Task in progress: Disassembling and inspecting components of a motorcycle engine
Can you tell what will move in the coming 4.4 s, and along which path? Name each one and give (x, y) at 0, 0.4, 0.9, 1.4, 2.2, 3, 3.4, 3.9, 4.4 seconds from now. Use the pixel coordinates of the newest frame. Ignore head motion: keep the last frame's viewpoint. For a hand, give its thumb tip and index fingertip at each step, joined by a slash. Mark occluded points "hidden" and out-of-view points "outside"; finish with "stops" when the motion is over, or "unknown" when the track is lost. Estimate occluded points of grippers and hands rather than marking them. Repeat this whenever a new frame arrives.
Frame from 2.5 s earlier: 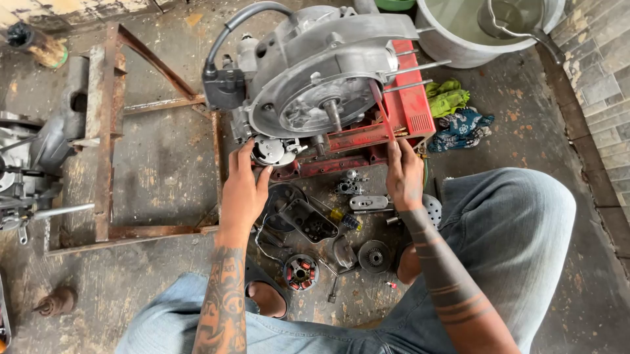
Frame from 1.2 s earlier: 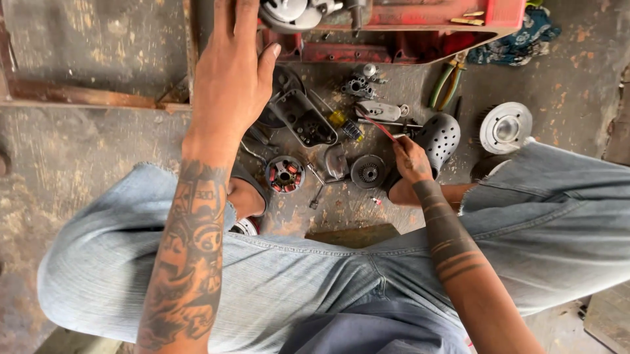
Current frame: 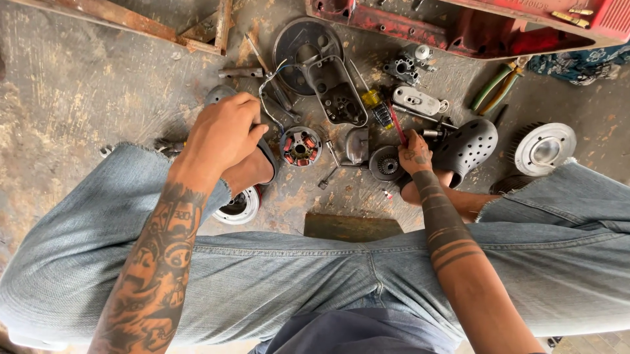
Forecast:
left hand: (260, 130)/(250, 128) (251, 129)/(247, 124) (253, 131)/(252, 115) (254, 133)/(253, 115) (257, 134)/(257, 114) (257, 138)/(254, 116) (252, 143)/(250, 120) (253, 148)/(250, 125) (250, 151)/(249, 130)
right hand: (399, 147)/(405, 133) (400, 147)/(405, 132) (405, 145)/(413, 127) (411, 142)/(413, 121) (379, 173)/(389, 140) (383, 172)/(391, 139) stops

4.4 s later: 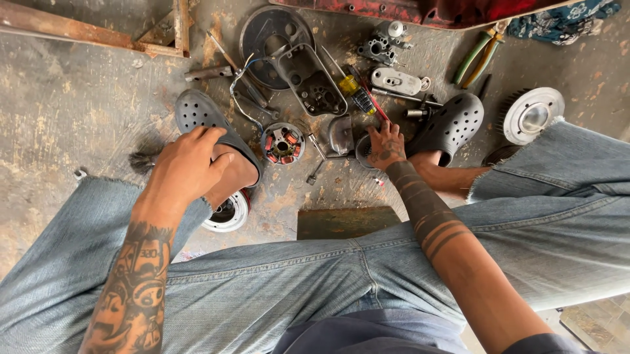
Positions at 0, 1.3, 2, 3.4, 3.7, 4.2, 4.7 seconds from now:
left hand: (225, 157)/(222, 135) (247, 144)/(242, 118) (234, 153)/(226, 131) (232, 157)/(229, 136) (234, 157)/(230, 135) (234, 158)/(230, 132) (238, 158)/(236, 130)
right hand: (372, 158)/(370, 127) (375, 155)/(369, 128) (368, 151)/(373, 128) (367, 140)/(372, 134) (368, 139)/(371, 134) (369, 132)/(369, 129) (367, 132)/(368, 130)

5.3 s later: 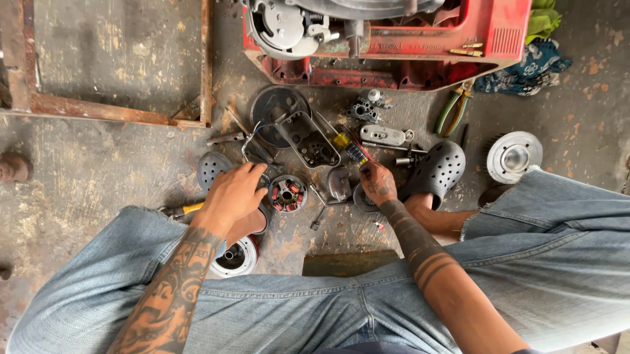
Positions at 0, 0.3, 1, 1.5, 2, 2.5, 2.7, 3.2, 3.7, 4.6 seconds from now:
grey metal airbox housing: (307, 140) (307, 140) (307, 140) (307, 140) (307, 140) (307, 140) (307, 140) (312, 134) (277, 142) (198, 153)
carburetor: (367, 107) (367, 107) (367, 107) (372, 111) (415, 113) (412, 108) stops
left hand: (263, 191)/(264, 169) (271, 188)/(271, 166) (245, 200)/(244, 179) (254, 201)/(254, 179) (255, 196)/(255, 176) (253, 199)/(251, 178) (252, 199)/(250, 178) (253, 201)/(251, 181) (257, 167)/(275, 152) (229, 181)/(242, 156)
right hand: (361, 175)/(362, 170) (350, 178)/(356, 166) (352, 127)/(386, 91) (366, 124)/(386, 101) (408, 123)/(435, 105) (339, 160)/(353, 136) (327, 159)/(338, 138) (344, 148)/(346, 145) (345, 150)/(338, 137) (252, 187)/(236, 162)

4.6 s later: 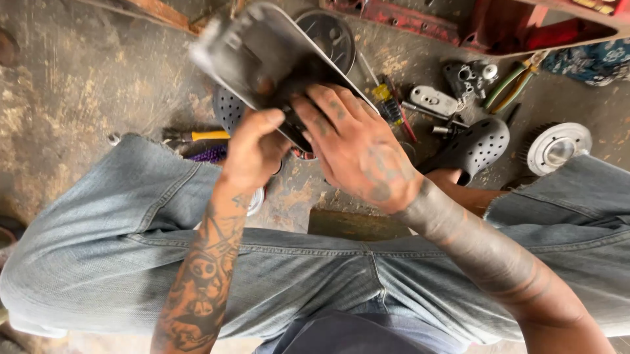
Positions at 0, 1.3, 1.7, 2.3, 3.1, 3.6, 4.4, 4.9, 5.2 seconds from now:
red screwdriver: (404, 118) (404, 118) (404, 118) (404, 118) (404, 118) (378, 102) (379, 118) stops
grey metal airbox housing: (276, 69) (170, 98) (173, 94) (181, 94) (130, 79) (137, 81) (200, 42) (254, 28) (254, 29)
left hand: (277, 118)/(291, 91) (180, 138)/(195, 108) (187, 136)/(209, 110) (184, 141)/(197, 103) (126, 133)/(128, 96) (138, 133)/(140, 93) (186, 90)/(193, 56) (246, 58)/(256, 39) (242, 56)/(256, 40)
right hand: (307, 130)/(296, 96) (302, 201)/(294, 198) (289, 208)/(277, 196) (307, 197)/(284, 185) (389, 130)/(412, 106) (392, 134)/(392, 116) (376, 155)/(401, 122) (380, 151)/(398, 127) (380, 147)/(396, 130)

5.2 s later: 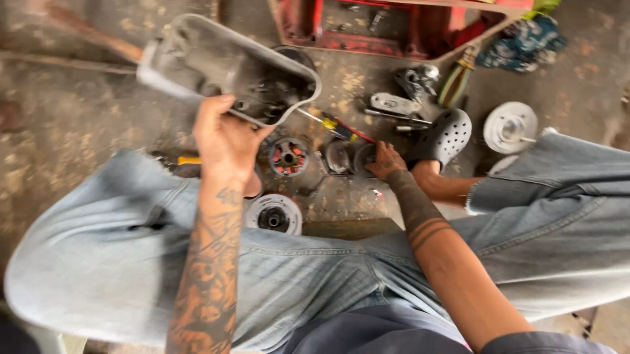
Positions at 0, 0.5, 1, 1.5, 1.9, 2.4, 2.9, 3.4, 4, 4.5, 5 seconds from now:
grey metal airbox housing: (232, 71) (234, 66) (235, 77) (320, 128) (365, 130) (395, 112) (410, 101) (388, 111) (378, 107) (384, 118) (381, 135)
left hand: (226, 95)/(236, 80) (230, 90)/(233, 71) (228, 101)/(228, 75) (311, 140)/(315, 127) (348, 149)/(339, 127) (372, 141)/(374, 111) (400, 145)/(393, 106) (380, 148)/(369, 125) (368, 147)/(358, 121) (371, 152)/(362, 121) (371, 157)/(365, 143)
right hand: (365, 164)/(378, 147) (363, 168)/(374, 149) (358, 170)/(372, 146) (374, 151)/(379, 129) (473, 106)/(479, 63) (486, 115)/(495, 107) (466, 160)/(470, 151) (412, 172)/(406, 166) (403, 158)/(392, 147) (397, 162)/(389, 156) (388, 180)/(385, 169)

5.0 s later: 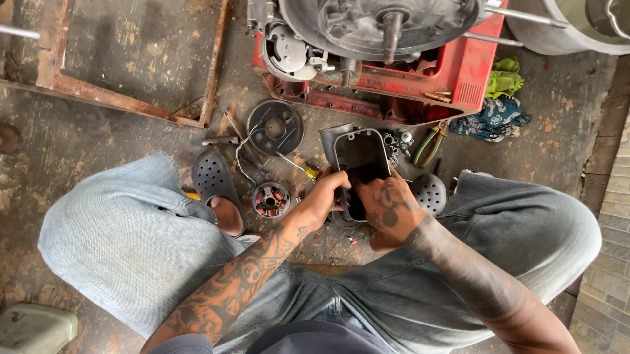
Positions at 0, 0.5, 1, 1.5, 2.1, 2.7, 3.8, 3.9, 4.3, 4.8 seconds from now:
grey metal airbox housing: (360, 167) (361, 176) (358, 173) (357, 174) (342, 162) (344, 166) (336, 182) (337, 183) (340, 186) (333, 185)
small metal fitting: hidden hidden hidden (368, 204) (400, 164) hidden hidden hidden hidden hidden
left hand: (350, 184)/(347, 174) (349, 189)/(347, 177) (348, 185)/(343, 174) (346, 182)/(342, 169) (330, 171)/(329, 164) (332, 178)/(331, 165) (330, 198)/(326, 191) (331, 198)/(328, 191) (332, 201)/(329, 192) (327, 200)/(325, 193)
right hand: (367, 207)/(365, 198) (362, 216)/(355, 202) (366, 228)/(362, 199) (375, 210)/(363, 199) (407, 162)/(400, 156) (353, 170)/(352, 169) (346, 201)/(346, 205) (339, 215)/(345, 219) (347, 213)/(349, 227) (340, 220)/(343, 220)

